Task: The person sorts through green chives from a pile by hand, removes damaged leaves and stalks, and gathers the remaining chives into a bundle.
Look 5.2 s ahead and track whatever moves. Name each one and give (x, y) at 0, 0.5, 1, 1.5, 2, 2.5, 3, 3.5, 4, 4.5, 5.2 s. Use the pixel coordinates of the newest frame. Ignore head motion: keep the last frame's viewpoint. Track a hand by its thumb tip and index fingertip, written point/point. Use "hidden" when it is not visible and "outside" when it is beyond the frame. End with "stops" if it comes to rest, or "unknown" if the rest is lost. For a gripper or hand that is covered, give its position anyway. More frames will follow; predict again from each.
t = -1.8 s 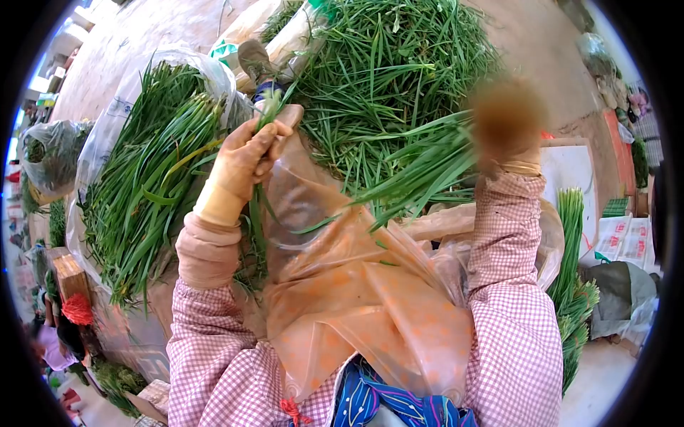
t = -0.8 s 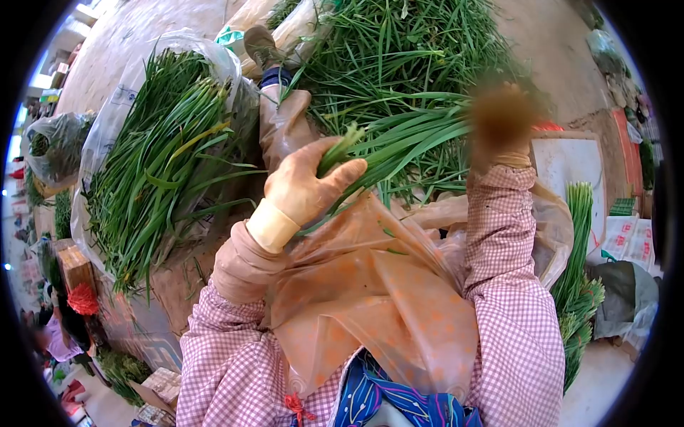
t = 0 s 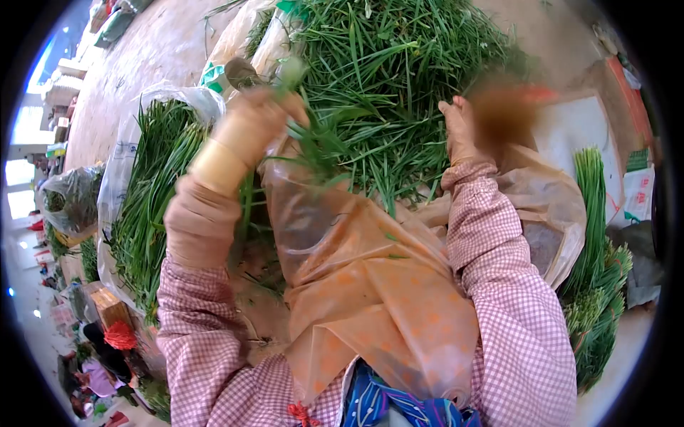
bunch of green chives: (299, 133) (290, 131) (306, 216) (323, 194) (295, 226) (307, 232) (305, 238) (311, 246) (312, 234) (319, 219) (298, 133)
left hand: (286, 94)/(291, 113) (255, 169)/(252, 169) (257, 285)/(256, 269) (320, 190)/(308, 166) (308, 208)/(323, 207) (303, 188)/(330, 190) (333, 189)/(346, 204) (346, 200)/(355, 216) (349, 179)/(357, 193) (366, 170)/(369, 162) (317, 180)/(340, 157)
right hand: (440, 101)/(452, 99) (353, 139)/(298, 147) (342, 119)/(329, 125) (313, 147)/(315, 150) (397, 71)/(391, 80) (316, 138)/(301, 150) (316, 168)/(314, 171) (345, 101)/(344, 98) (320, 159)/(320, 148) (342, 129)/(345, 129) (335, 249)/(318, 245)

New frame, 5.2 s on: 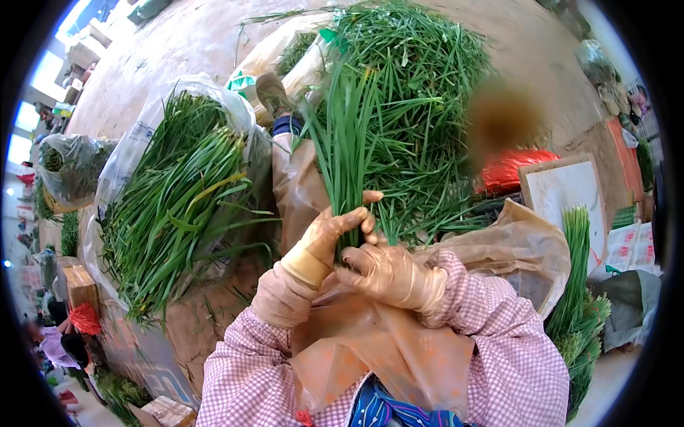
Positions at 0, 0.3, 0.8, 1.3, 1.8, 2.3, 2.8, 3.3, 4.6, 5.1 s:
bunch of green chives: (346, 165) (348, 183) (360, 208) (349, 220) (358, 227) (361, 217) (357, 209) (284, 181) (338, 172) (325, 179)
left hand: (362, 212)/(378, 195) (346, 259)/(356, 246) (339, 284)/(340, 284) (321, 291)/(335, 278) (343, 287)/(352, 282) (342, 267)/(345, 268) (348, 262)/(354, 256) (309, 216)/(319, 209) (369, 188)/(372, 189) (365, 198)/(371, 195)
right hand: (356, 278)/(343, 272) (398, 239)/(397, 227) (438, 151)/(428, 155) (478, 129)/(475, 129) (401, 188)/(403, 191) (458, 148)/(455, 151) (400, 181)/(407, 193) (438, 101)/(439, 96) (380, 220)/(388, 209) (387, 221)/(394, 218)

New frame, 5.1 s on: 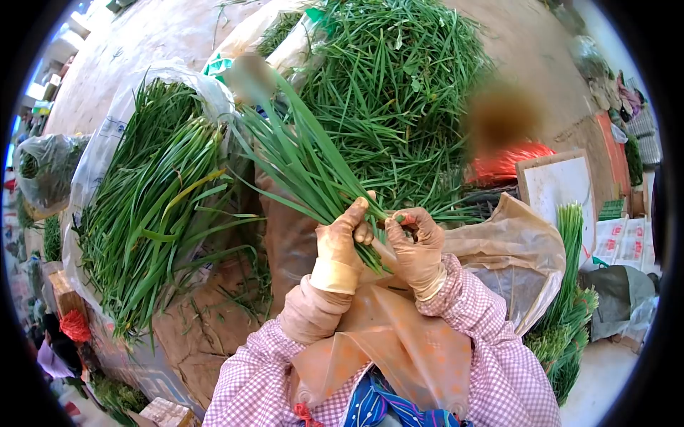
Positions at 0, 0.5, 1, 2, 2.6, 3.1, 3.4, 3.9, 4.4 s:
bunch of green chives: (315, 176) (337, 179) (350, 174) (350, 197) (386, 207) (388, 213) (382, 214) (388, 227) (388, 232)
left hand: (362, 198)/(367, 194) (365, 210)/(374, 211) (372, 224)/(373, 214) (343, 281)/(354, 266) (367, 293)/(369, 281) (360, 294)/(369, 279) (358, 295)/(369, 271) (353, 297)/(360, 287) (356, 301)/(368, 292)
right hand: (386, 223)/(393, 220) (377, 236)/(367, 232) (373, 243)/(368, 239) (365, 292)/(345, 251) (499, 213)/(490, 208) (494, 177)/(489, 187) (496, 181)/(492, 182) (570, 151)/(563, 147) (460, 193)/(460, 188)

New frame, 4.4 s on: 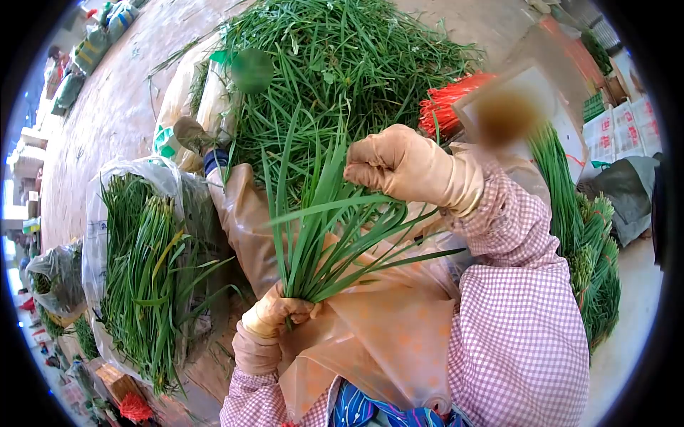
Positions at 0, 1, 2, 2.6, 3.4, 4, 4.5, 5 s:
bunch of green chives: (321, 235) (487, 163) hidden hidden hidden hidden hidden hidden
small bunch of green chives: hidden hidden hidden hidden hidden (265, 175) (282, 186) (287, 194)
left hand: (311, 307)/(324, 296) (356, 276)/(366, 276) (339, 274)/(337, 277) (334, 250)/(337, 247) (329, 242)/(332, 232) (272, 178)/(301, 164) (298, 233)/(325, 231) (306, 247)/(328, 245)
right hand: (350, 177)/(356, 169) (516, 171)/(510, 169) (361, 211)/(355, 207) (365, 128)/(361, 127) (269, 54)/(280, 49) (321, 228)/(306, 223) (302, 185)/(304, 182) (275, 161)/(284, 167)

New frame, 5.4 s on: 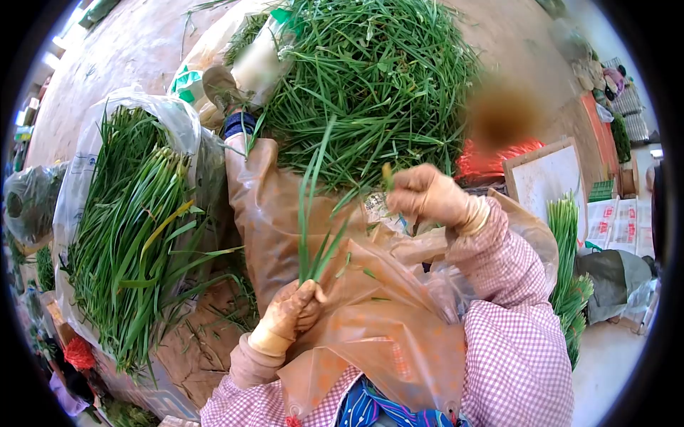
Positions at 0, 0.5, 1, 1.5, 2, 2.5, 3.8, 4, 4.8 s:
small bunch of green chives: (312, 235) (253, 198) (258, 204) (277, 224) (292, 219) (278, 207) (247, 187) (257, 177) (275, 199)
left hand: (319, 288)/(327, 302) (283, 215)/(297, 209) (289, 212)/(311, 209) (319, 228)/(323, 220) (328, 239)/(328, 232) (329, 237)/(329, 229) (267, 222)/(284, 232) (270, 208)/(286, 212) (319, 217)/(335, 213)
right hand: (389, 203)/(388, 206) (353, 176)/(359, 173) (376, 144)/(369, 158) (349, 231)/(349, 229) (341, 250)/(340, 245) (355, 246)/(351, 231) (379, 183)/(377, 176) (401, 145)/(404, 145) (441, 145)/(436, 143)

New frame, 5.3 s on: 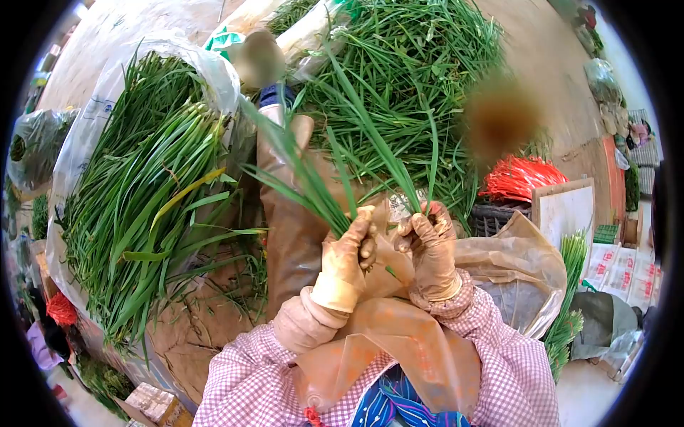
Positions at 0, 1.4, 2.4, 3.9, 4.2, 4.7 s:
small bunch of green chives: (317, 194) (295, 155) (305, 167) (334, 174) (342, 175) (325, 172)
left hand: (367, 213)/(373, 216) (318, 182)/(337, 173) (341, 186)/(355, 182) (370, 216)/(368, 213) (369, 218)/(363, 215) (354, 202)/(358, 211)
right hand: (418, 217)/(419, 208) (352, 195)/(357, 196) (399, 181)/(389, 190) (376, 222)/(368, 229) (393, 196)/(390, 200) (366, 222)/(366, 231)

